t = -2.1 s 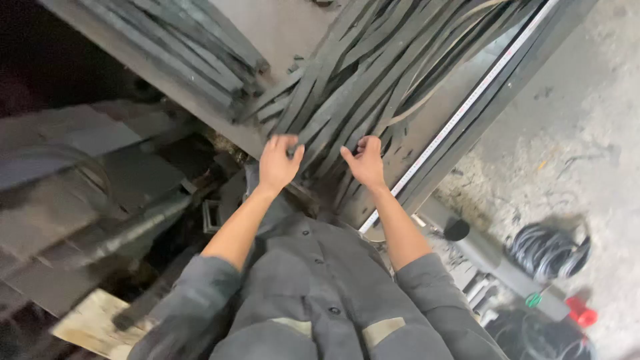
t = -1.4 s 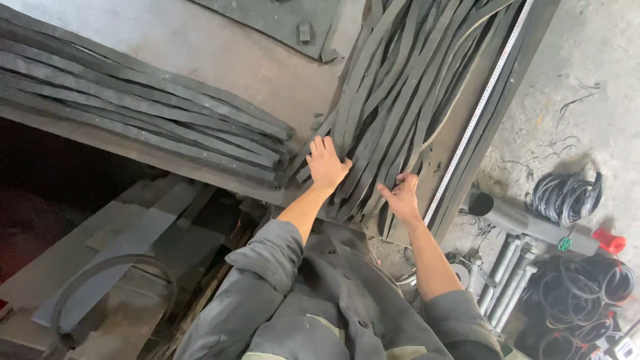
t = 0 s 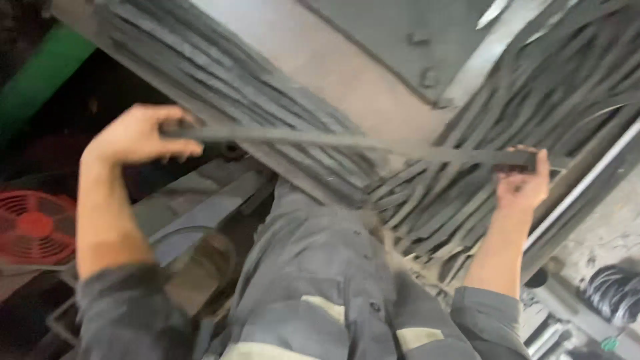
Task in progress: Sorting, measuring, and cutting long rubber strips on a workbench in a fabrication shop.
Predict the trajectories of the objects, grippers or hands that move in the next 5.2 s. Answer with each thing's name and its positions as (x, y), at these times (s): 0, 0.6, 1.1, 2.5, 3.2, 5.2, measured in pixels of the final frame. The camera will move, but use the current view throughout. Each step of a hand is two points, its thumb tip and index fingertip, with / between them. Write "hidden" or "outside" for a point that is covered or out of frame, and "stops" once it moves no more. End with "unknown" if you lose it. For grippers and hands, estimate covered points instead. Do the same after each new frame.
long black rubber strip: (350, 142) (251, 74) hidden hidden hidden hidden
left hand: (197, 151)/(197, 131) outside outside (350, 183)/(366, 171) (375, 186)/(374, 182) (442, 290)/(516, 296)
right hand: (547, 154)/(532, 155) (395, 175)/(396, 175) (364, 171)/(367, 178) (403, 213)/(436, 223) (393, 213)/(413, 224) outside

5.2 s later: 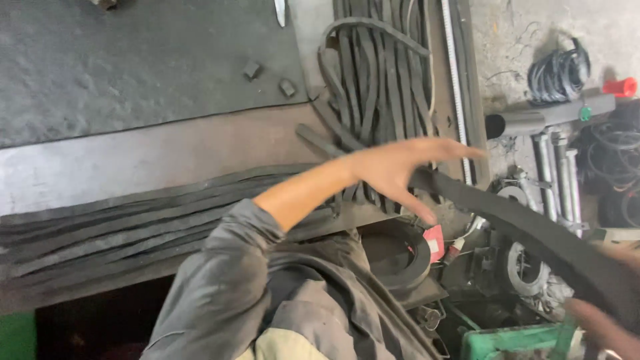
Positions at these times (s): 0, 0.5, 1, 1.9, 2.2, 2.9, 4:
bunch of long black rubber strips: (470, 198) (441, 115) (267, 154) (180, 211) (166, 221) hidden hidden
left hand: (434, 204)/(472, 152) (316, 150)/(317, 132) (48, 222)/(26, 205) (86, 257)/(58, 218) (151, 241)/(143, 214) (253, 180)/(242, 162) (362, 144)/(347, 132)

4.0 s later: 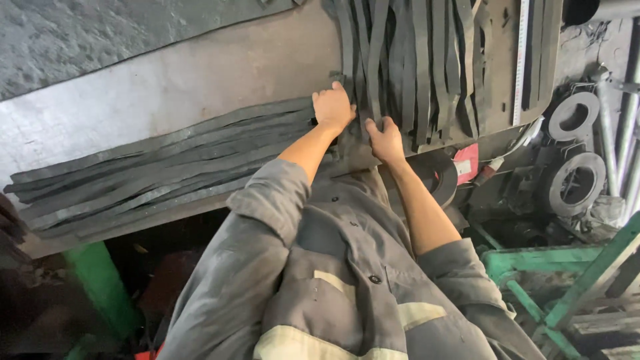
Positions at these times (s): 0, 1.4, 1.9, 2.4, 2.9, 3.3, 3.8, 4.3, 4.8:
bunch of long black rubber strips: (376, 35) outside outside (369, 44) (370, 102) (216, 110) (153, 188) (143, 191) (143, 198)
left hand: (354, 109)/(336, 92) (351, 72)/(360, 77) (376, 57)/(384, 67) outside outside outside outside outside (11, 242)/(19, 233)
right hand: (367, 122)/(375, 126) (364, 133)/(372, 136) (366, 128)/(373, 134) (464, 261)/(472, 227) (520, 278)/(535, 253) (458, 165)/(458, 147) (329, 141)/(326, 127) (270, 157)/(279, 144) (261, 157)/(277, 151)

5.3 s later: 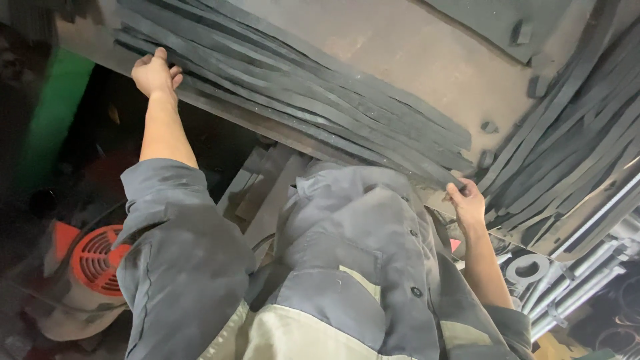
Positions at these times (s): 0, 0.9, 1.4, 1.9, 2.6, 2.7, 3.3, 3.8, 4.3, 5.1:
bunch of long black rubber strips: hidden hidden hidden hidden hidden hidden hidden hidden (573, 152) outside
left hand: (160, 49)/(154, 52) (169, 56)/(159, 67) (182, 70)/(166, 70) (277, 103)/(261, 78) (493, 190)/(491, 185) (506, 198)/(501, 192) (507, 197)/(498, 186) (506, 185)/(500, 169) (534, 201)/(520, 198) outside
right hand: (447, 183)/(452, 178) (446, 187)/(450, 181) (442, 190)/(460, 184) (449, 187)/(466, 191) (523, 229)/(537, 234) (541, 232)/(554, 237) (541, 230)/(556, 235) (511, 229)/(516, 231) (520, 225)/(517, 228) (491, 215)/(498, 222)

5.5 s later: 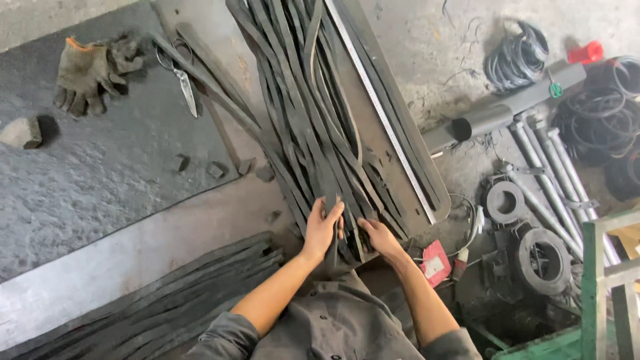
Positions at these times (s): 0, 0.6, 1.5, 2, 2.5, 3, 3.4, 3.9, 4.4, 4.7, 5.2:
bunch of long black rubber strips: (305, 125) (295, 131) (317, 138) (340, 140) (230, 209) (148, 313) (135, 321) (128, 317) (126, 319) (126, 319) hidden
left hand: (338, 203)/(338, 202) (321, 193)/(325, 196) (286, 68)/(293, 79) unknown
right hand: (360, 220)/(360, 229) (338, 225)/(343, 237) (363, 243)/(366, 233) (401, 282)/(399, 249) (385, 258)/(385, 256) (270, 237)/(278, 231) (242, 247)/(258, 233) (251, 248)/(258, 222) (250, 244)/(264, 224) (249, 246)/(261, 230) (223, 250)/(228, 231)

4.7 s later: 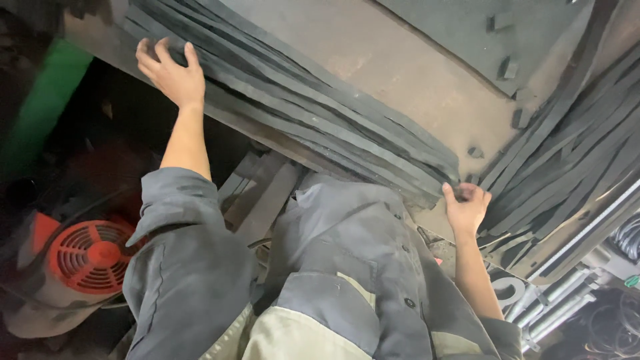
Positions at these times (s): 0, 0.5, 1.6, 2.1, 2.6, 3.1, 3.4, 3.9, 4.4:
bunch of long black rubber strips: hidden hidden hidden hidden (587, 181) (587, 181) (595, 186) (619, 189) outside
left hand: (188, 46)/(168, 37) (272, 73)/(266, 54) (314, 67)/(305, 59) (353, 85)/(352, 72) (502, 197)/(496, 191) (525, 237)/(514, 231) (519, 232)/(506, 226) (544, 220)/(529, 225) (490, 213)/(487, 208)
right hand: (443, 187)/(461, 188) (419, 163)/(433, 153) (432, 168)/(450, 159) (470, 193)/(487, 189) (479, 239)/(506, 245) (477, 241)/(498, 247) (478, 242)/(500, 250) (571, 274)/(552, 274) outside

